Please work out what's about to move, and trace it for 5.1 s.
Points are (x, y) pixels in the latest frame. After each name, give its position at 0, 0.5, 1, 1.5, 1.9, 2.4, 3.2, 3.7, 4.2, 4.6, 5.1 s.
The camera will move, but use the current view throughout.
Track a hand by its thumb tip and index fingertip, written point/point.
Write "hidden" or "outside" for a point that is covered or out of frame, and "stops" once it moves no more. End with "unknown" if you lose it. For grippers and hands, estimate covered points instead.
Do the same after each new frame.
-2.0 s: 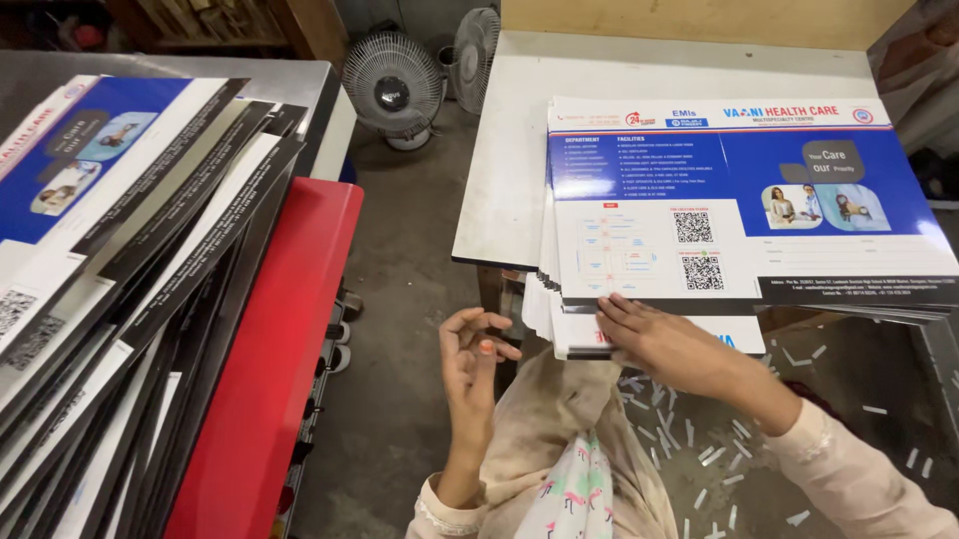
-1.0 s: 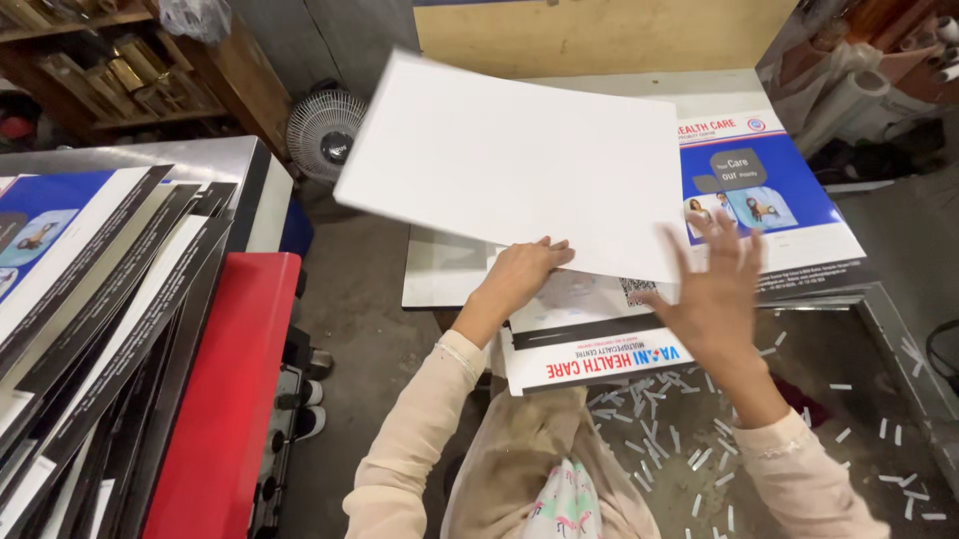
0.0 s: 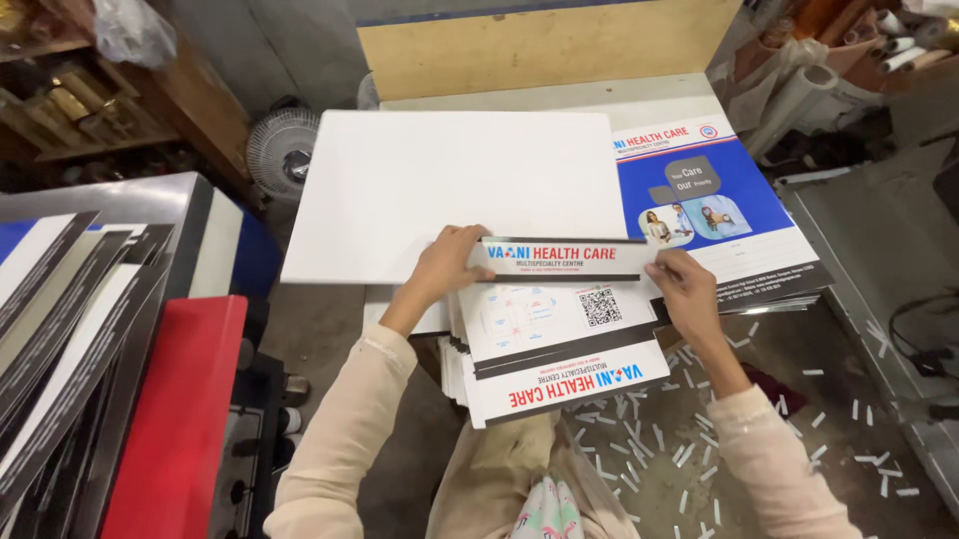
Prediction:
printed blue and white card folder: (465, 195) (592, 135) (551, 140) (573, 153) (564, 160) (548, 149) stops
left hand: (491, 269)/(484, 238) (462, 173)/(452, 161) (507, 285)/(505, 279) (511, 304)/(489, 265) (520, 331)/(512, 272) (509, 289)/(512, 275) (507, 299)/(514, 290) stops
right hand: (649, 267)/(649, 253) (599, 344)/(574, 330) (525, 292)/(525, 287) (528, 298)/(535, 269) (534, 295)/(540, 275) (536, 282)/(532, 259) (515, 279)/(504, 253) (515, 278)/(508, 260) (514, 283)/(508, 259) (513, 287)/(511, 257) (524, 278)/(530, 249)

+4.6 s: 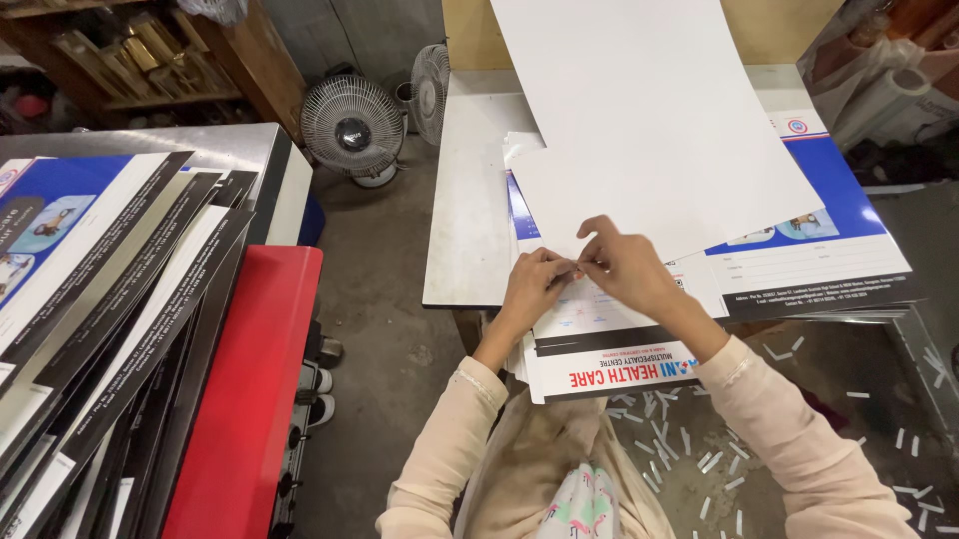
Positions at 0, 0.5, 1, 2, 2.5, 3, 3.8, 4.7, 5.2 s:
printed blue and white card folder: (637, 120) (635, 124) (635, 124) (635, 127) (619, 144) (463, 186) (525, 199) (562, 185) (589, 214)
left hand: (571, 278)/(577, 268) (571, 276)/(576, 265) (572, 280)/(581, 269) (573, 276)/(576, 265) (598, 292)/(607, 288) (569, 279)/(552, 253) (592, 256)/(575, 220) (580, 260)/(570, 221) (620, 403)/(632, 308)
right hand: (583, 266)/(584, 235) (593, 258)/(603, 229) (585, 267)/(588, 238) (839, 321)/(847, 313) (639, 302)/(640, 295) (666, 281)/(667, 275) (617, 288)/(639, 230) (648, 401)/(681, 328) (677, 418)/(675, 390)

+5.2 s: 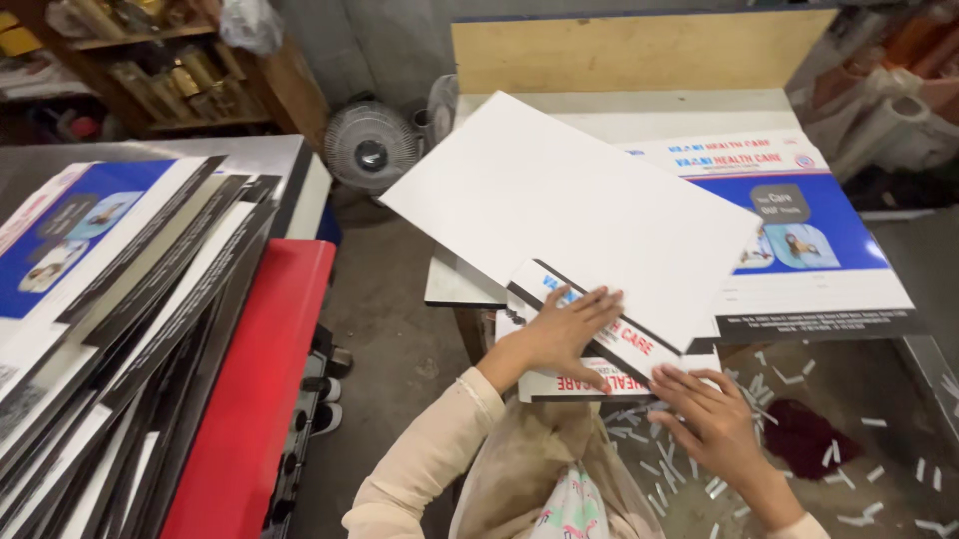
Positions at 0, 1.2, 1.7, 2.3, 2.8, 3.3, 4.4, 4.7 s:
printed blue and white card folder: (577, 217) outside (92, 225) stops
printed blue and white card folder: (764, 240) (764, 240) (764, 240) (694, 244) (607, 131) (538, 193) (634, 225) (643, 139)
left hand: (604, 395)/(618, 306) (5, 523)/outside (249, 469)/(241, 421) (521, 384)/(522, 372) (601, 255)/(651, 204) (585, 273)/(568, 262) (550, 196)/(536, 178) (514, 189)/(518, 177)
right hand: (656, 408)/(654, 381) (82, 354)/(8, 346) (331, 351)/(286, 289) (614, 346)/(604, 327) (781, 269)/(758, 258) (615, 271)/(625, 253) (673, 365)/(668, 357) (628, 323)/(595, 303)

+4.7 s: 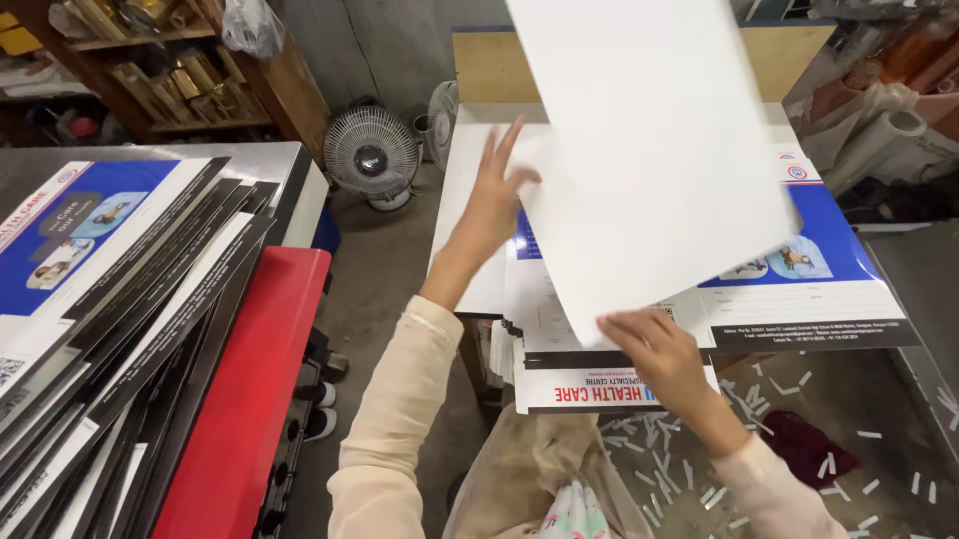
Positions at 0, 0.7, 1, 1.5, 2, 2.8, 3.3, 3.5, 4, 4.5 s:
printed blue and white card folder: (652, 157) (688, 186) (694, 191) (681, 205) (683, 200) (683, 200) (683, 200) (683, 201) (680, 209) (599, 224)
left hand: (523, 202)/(529, 191) (568, 308)/(551, 246) (570, 327)/(580, 282) (580, 310)/(582, 300) (579, 320)/(584, 311) (576, 321)/(584, 312) (574, 322)/(584, 314) (574, 321)/(582, 311) (596, 313)/(593, 307) (630, 390)/(636, 379)
right hand: (633, 340)/(601, 319) (581, 306)/(586, 289) (594, 301)/(594, 296) (590, 304)/(595, 279) (585, 302)/(590, 267) (585, 306)/(585, 283) (586, 306)/(585, 286) (589, 304)/(591, 290) (680, 357)/(684, 336) (679, 378)/(677, 365)

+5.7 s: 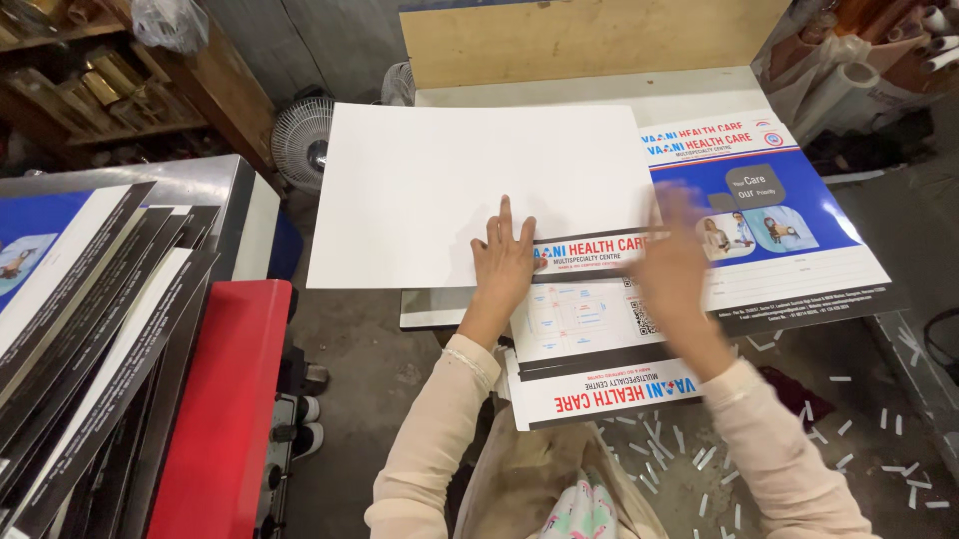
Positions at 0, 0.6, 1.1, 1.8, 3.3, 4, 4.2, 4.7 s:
printed blue and white card folder: (482, 195) (481, 199) (506, 173) outside (43, 274) stops
printed blue and white card folder: (712, 225) (712, 225) (712, 225) (712, 225) (698, 115) (522, 188) (500, 171) (500, 201)
left hand: (541, 264)/(527, 224) (626, 300)/(618, 251) (564, 304)/(548, 234) outside/(1, 394) (670, 294)/(596, 228) (566, 277)/(570, 271) (575, 227)/(547, 223) (554, 256)/(530, 220)
right hand: (610, 261)/(665, 183) (629, 294)/(655, 235) (648, 269)/(654, 264) (155, 313)/(60, 283) (808, 215)/(768, 225) (618, 283)/(615, 250) (601, 237)/(617, 227) (676, 248)/(705, 213)

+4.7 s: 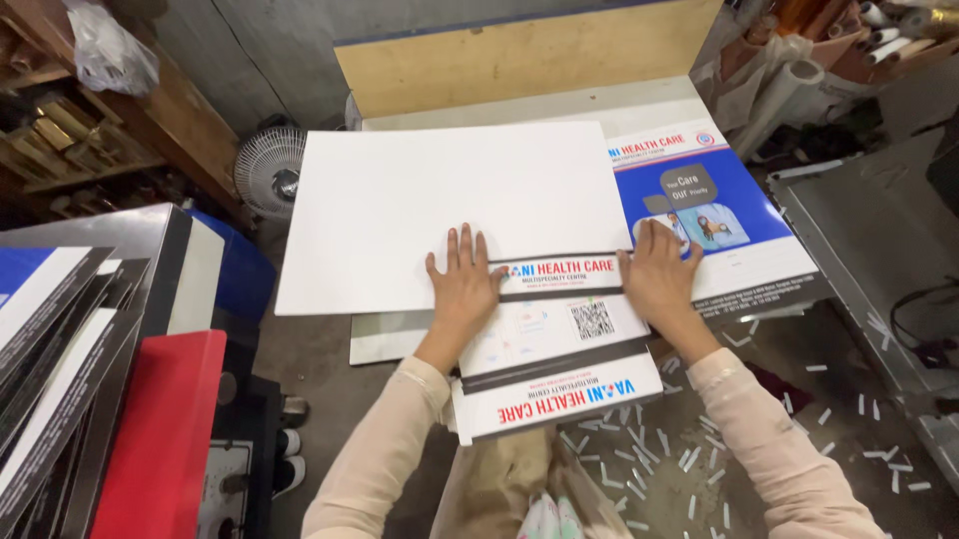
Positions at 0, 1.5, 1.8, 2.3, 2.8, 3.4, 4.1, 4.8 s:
printed blue and white card folder: (453, 217) (643, 164) (655, 165) (634, 200) (636, 194) (636, 196) (624, 198) (611, 235)
left hand: (503, 271)/(478, 236) (515, 299)/(502, 273) (521, 305)/(514, 268) (526, 309)/(522, 306) (527, 319)/(527, 316) (524, 319)/(528, 312) (530, 313)/(517, 320) (529, 341)/(542, 327)
right hand: (620, 254)/(645, 219) (526, 307)/(527, 288) (539, 301)/(542, 296) (535, 310)/(533, 281) (531, 307)/(534, 268) (532, 303)/(530, 278) (600, 334)/(605, 319) (685, 397)/(684, 391)

